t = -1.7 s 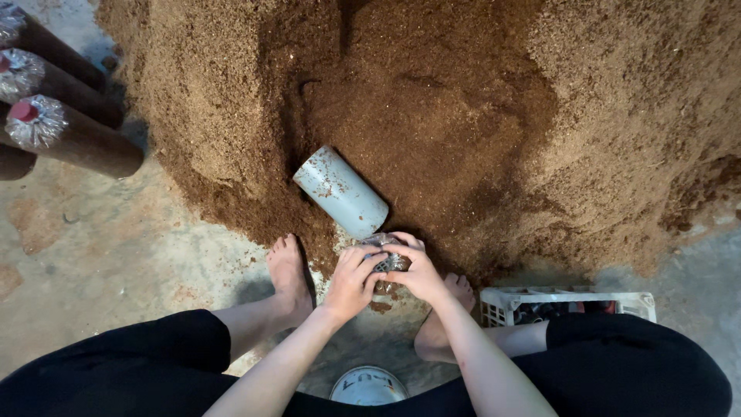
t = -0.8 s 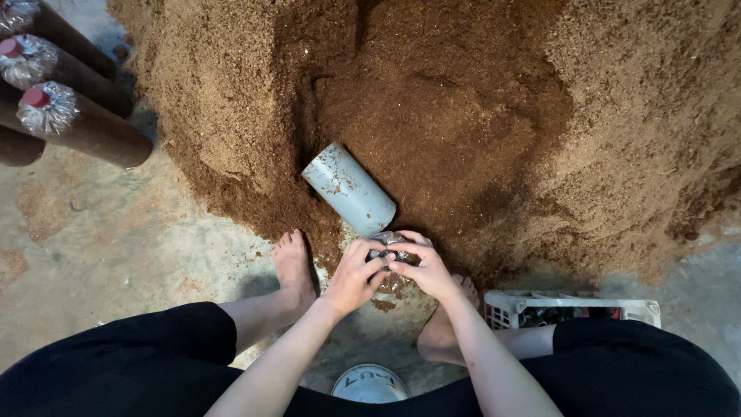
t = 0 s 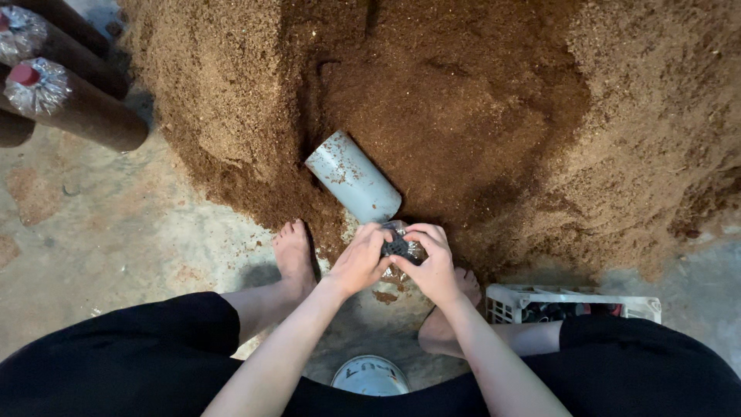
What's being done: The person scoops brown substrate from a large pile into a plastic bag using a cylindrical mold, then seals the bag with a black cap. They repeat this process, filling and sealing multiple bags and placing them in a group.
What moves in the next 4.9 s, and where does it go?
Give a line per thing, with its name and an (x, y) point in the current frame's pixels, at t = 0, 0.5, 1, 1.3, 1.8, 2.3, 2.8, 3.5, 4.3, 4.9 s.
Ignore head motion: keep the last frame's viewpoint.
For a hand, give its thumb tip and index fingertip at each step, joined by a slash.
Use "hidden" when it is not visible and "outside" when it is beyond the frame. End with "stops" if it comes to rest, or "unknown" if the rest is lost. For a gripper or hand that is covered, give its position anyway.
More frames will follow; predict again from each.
left hand: (395, 260)/(388, 243) (395, 261)/(394, 237) (392, 263)/(397, 241) (395, 261)/(395, 239) (396, 264)/(391, 241) (381, 250)/(390, 224) (395, 253)/(396, 241) (402, 267)/(403, 240) stops
right hand: (392, 257)/(405, 241) (391, 256)/(405, 239) (387, 260)/(401, 242) (388, 257)/(399, 240) (386, 261)/(392, 240) (383, 258)/(398, 239) (406, 251)/(420, 226) (397, 266)/(407, 228) (428, 236)/(411, 225) (399, 262)/(412, 228)

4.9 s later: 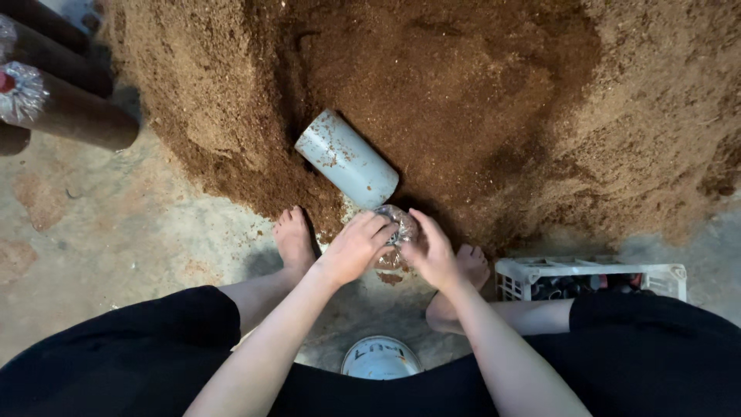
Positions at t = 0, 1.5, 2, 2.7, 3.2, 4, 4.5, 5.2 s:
filled substrate bag with black mesh cap: (393, 237) (384, 239) (386, 238) (389, 238) (391, 239) (383, 229) (363, 237) (188, 246)
left hand: (397, 249)/(394, 228) (369, 226)/(361, 205) (365, 225)/(370, 208) (400, 252)/(392, 228) (395, 252)/(398, 229) (349, 215)/(367, 216) (327, 219)/(348, 215) (98, 247)/(145, 235)
right hand: (396, 248)/(409, 211) (373, 251)/(384, 226) (372, 249)/(390, 228) (404, 229)/(411, 215) (404, 234)/(408, 213) (417, 232)/(415, 210) (384, 216)/(378, 210) (189, 213)/(234, 211)

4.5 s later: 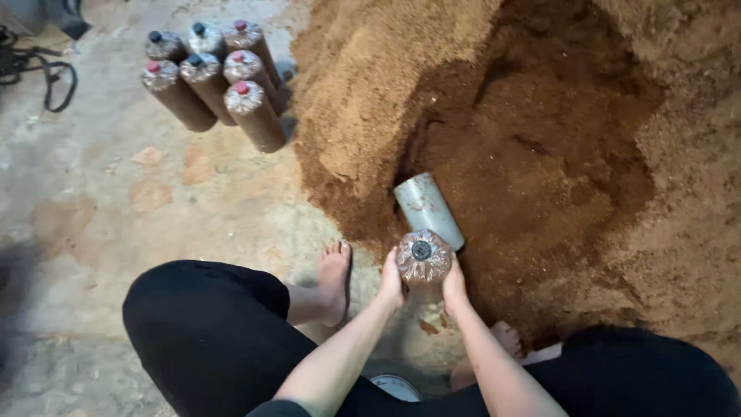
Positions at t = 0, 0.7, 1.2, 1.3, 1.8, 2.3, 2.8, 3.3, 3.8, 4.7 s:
filled substrate bag with black mesh cap: (423, 263) (303, 211) (262, 205) (249, 190) (225, 130) (208, 105) (211, 115) stops
left hand: (402, 237)/(414, 245) (268, 182)/(285, 193) (236, 194)/(245, 194) (224, 181)/(231, 180) (202, 116)/(211, 120) (182, 96)/(206, 104) (218, 141)/(226, 148) (319, 236)/(316, 236) (413, 194)/(411, 179) outside
right hand: (449, 248)/(442, 246) (323, 187)/(340, 204) (276, 187)/(276, 194) (266, 174)/(266, 180) (241, 119)/(248, 124) (212, 98)/(229, 100) (281, 155)/(278, 155) (363, 171)/(369, 170) (478, 182)/(497, 164) outside

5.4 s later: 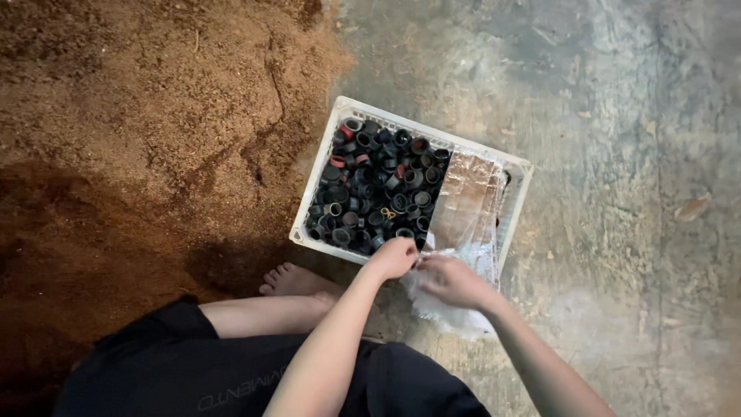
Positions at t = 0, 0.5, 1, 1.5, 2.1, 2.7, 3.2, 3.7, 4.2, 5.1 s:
gray cylindrical mold: (219, 279) (219, 279) (219, 279) (219, 279) (219, 279) (219, 279) (219, 279) (219, 279) (219, 279) (219, 264)
empty clear plastic bag: (463, 243) (432, 241) (425, 200) (460, 134) (185, 267) (217, 295) (223, 263) (242, 264) (254, 319) (257, 344)
left hand: (417, 254)/(415, 259) (398, 236)/(395, 234) (364, 179)/(360, 178) (384, 97)/(381, 94) (183, 202)/(176, 201) (168, 224)/(185, 221) (199, 279)/(193, 278) (207, 289)/(214, 285) (224, 308)/(227, 312) (226, 325)/(230, 324)
right hand: (417, 288)/(416, 275) (415, 215)/(410, 224) (475, 177)/(469, 170) (491, 95)/(497, 61) (250, 258)/(236, 224) (215, 244)/(229, 240) (274, 253)/(273, 243) (259, 269)/(273, 255) (257, 248)/(257, 252) (204, 267)/(213, 226)

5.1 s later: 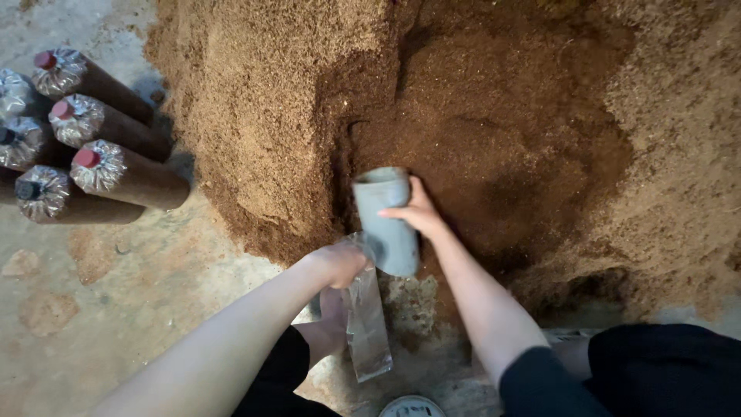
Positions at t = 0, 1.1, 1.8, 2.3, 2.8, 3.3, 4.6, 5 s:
gray cylindrical mold: (387, 221) (416, 213) (496, 205) (478, 209) (451, 222) (459, 213) (412, 213) (419, 218)
empty clear plastic bag: (365, 310) (387, 302) (400, 291) (395, 288) (390, 288) (400, 294) (431, 324) (427, 332)
left hand: (354, 276)/(355, 275) (393, 282)/(389, 276) (425, 268)/(417, 269) (416, 257)/(411, 257) (395, 237)/(384, 225) (448, 252)/(432, 206) (433, 239)/(398, 223) (435, 245)/(402, 230)
right hand: (375, 215)/(401, 179) (405, 215)/(438, 202) (480, 190)/(515, 200) (451, 209)/(498, 210) (441, 222)/(477, 213) (453, 225)/(484, 193) (431, 262)/(430, 261) (430, 260)/(435, 262)

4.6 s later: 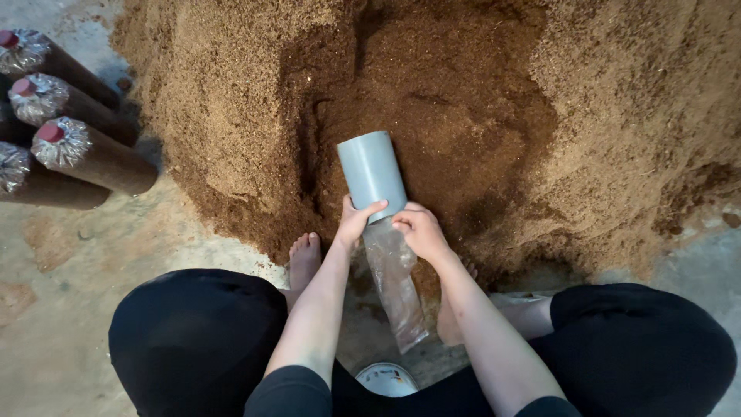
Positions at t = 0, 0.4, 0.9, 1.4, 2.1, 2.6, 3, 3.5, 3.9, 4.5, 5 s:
gray cylindrical mold: (372, 176) (380, 183) (379, 194) (376, 194) (371, 199) (368, 199) (369, 197) (372, 186) (372, 177) stops
empty clear plastic bag: (394, 281) (391, 292) (379, 277) (378, 272) (369, 282) (365, 292) (365, 292) (375, 283) (382, 261) (379, 255) (380, 253)
left hand: (393, 200)/(362, 192) (396, 209)/(366, 200) (368, 226)/(364, 224) (368, 231)/(361, 234) (365, 236)/(362, 237) (363, 238)/(362, 237) (360, 236)/(361, 235) (365, 228)/(368, 227) (367, 210)/(365, 212) (356, 213)/(354, 215) (355, 211)/(356, 212)
right hand: (392, 225)/(391, 224) (392, 225)/(396, 226) (392, 228)/(396, 229) (385, 228)/(391, 228) (374, 235)/(381, 234) (367, 234)/(375, 233) (364, 234)/(372, 232) (372, 223)/(381, 223) (373, 208)/(381, 207) stops

